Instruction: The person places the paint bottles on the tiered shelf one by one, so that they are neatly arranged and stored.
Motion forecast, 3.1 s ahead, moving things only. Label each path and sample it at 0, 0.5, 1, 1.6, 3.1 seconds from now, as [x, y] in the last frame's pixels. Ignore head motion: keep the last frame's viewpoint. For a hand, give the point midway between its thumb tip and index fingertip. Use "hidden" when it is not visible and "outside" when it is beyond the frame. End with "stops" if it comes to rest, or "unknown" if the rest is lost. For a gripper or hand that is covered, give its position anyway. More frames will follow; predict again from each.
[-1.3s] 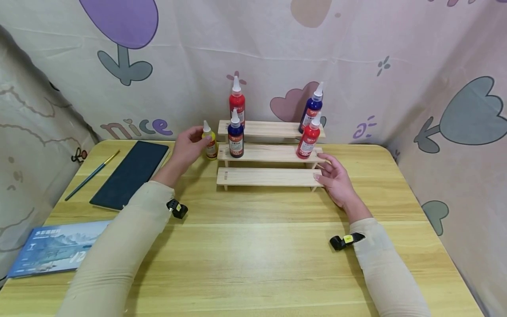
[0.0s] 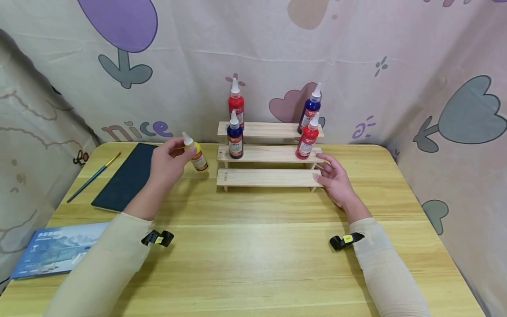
yellow paint bottle: [196, 155] [206, 165] [229, 169] [260, 167] [276, 166]
left hand: [186, 143] [197, 154] [222, 157] [258, 156] [275, 155]

